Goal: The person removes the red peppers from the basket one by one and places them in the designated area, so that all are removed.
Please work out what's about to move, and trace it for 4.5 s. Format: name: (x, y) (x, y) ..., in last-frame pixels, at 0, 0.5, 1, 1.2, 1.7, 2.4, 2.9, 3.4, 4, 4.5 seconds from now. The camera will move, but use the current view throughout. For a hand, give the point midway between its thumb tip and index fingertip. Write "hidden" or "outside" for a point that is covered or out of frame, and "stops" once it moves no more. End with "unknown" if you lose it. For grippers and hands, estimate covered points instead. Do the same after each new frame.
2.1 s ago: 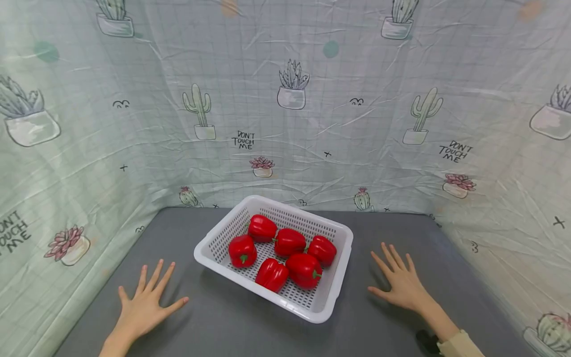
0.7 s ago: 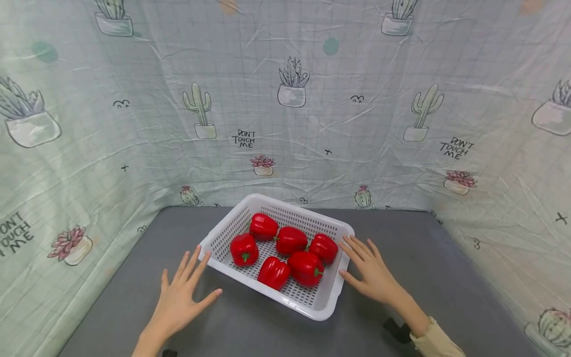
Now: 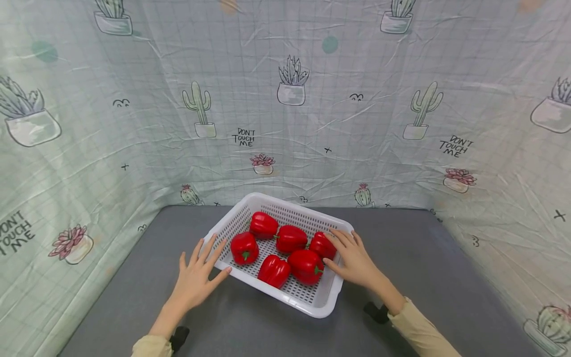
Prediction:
right hand: (323, 249) (318, 242) (316, 239) (315, 239) (312, 241) (313, 249) (313, 250) (312, 248) (314, 245) (317, 244)

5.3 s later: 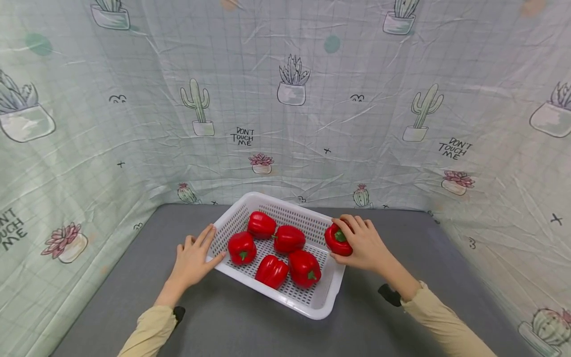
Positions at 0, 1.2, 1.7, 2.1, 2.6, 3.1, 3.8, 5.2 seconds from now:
red bell pepper: (339, 239) (368, 229) (369, 224) (366, 221) stops
right hand: (332, 240) (362, 228) (364, 222) (361, 218) (364, 214) (362, 216) stops

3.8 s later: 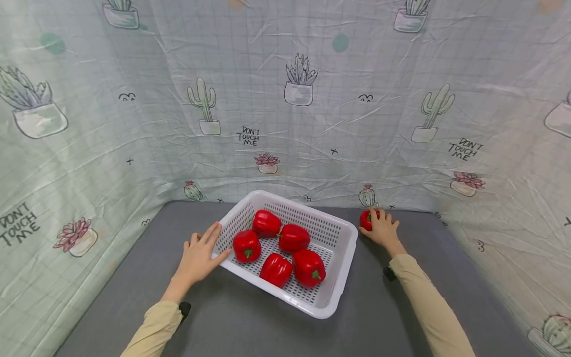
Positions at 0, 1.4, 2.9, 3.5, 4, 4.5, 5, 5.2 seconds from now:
right hand: (364, 218) (366, 219) (319, 233) (293, 248) (277, 257) (273, 266) (274, 270) (272, 274)

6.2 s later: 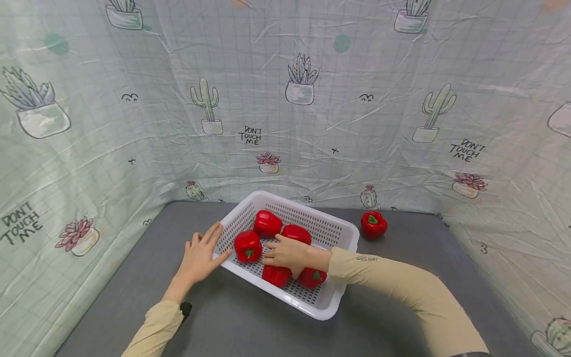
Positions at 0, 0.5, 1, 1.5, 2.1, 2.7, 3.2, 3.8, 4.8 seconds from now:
red bell pepper: (277, 273) (278, 272) (281, 267) (292, 256) (306, 257) (323, 251) (338, 244) (361, 238) (394, 228)
right hand: (274, 272) (274, 270) (277, 268) (285, 263) (296, 258) (312, 256) (328, 247) (353, 236) (387, 222)

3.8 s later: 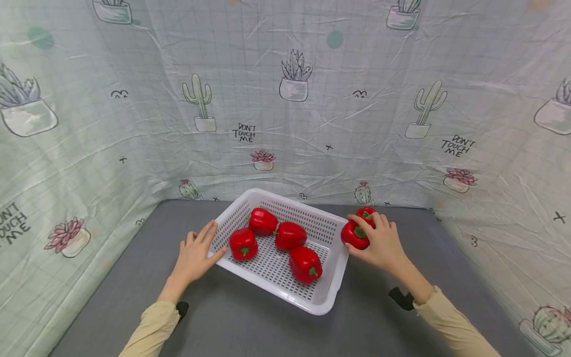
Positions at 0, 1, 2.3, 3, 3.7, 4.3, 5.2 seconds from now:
red bell pepper: (356, 234) (388, 224) (398, 216) (395, 219) (396, 222) (392, 222) (391, 221)
right hand: (348, 232) (381, 218) (394, 210) (389, 214) (390, 222) stops

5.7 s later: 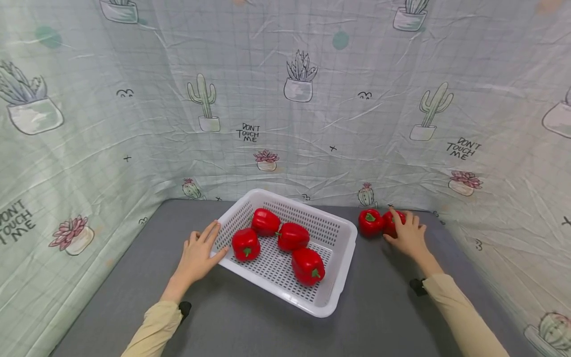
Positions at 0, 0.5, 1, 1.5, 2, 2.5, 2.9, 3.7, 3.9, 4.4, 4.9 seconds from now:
large red bell pepper: (308, 266) (308, 266) (308, 266) (308, 266) (308, 266) (308, 266) (308, 266) (297, 262) stops
right hand: (387, 222) (375, 224) (360, 219) (336, 207) (302, 203) (276, 209) (267, 212) (257, 216) (255, 216) (255, 216) (257, 224)

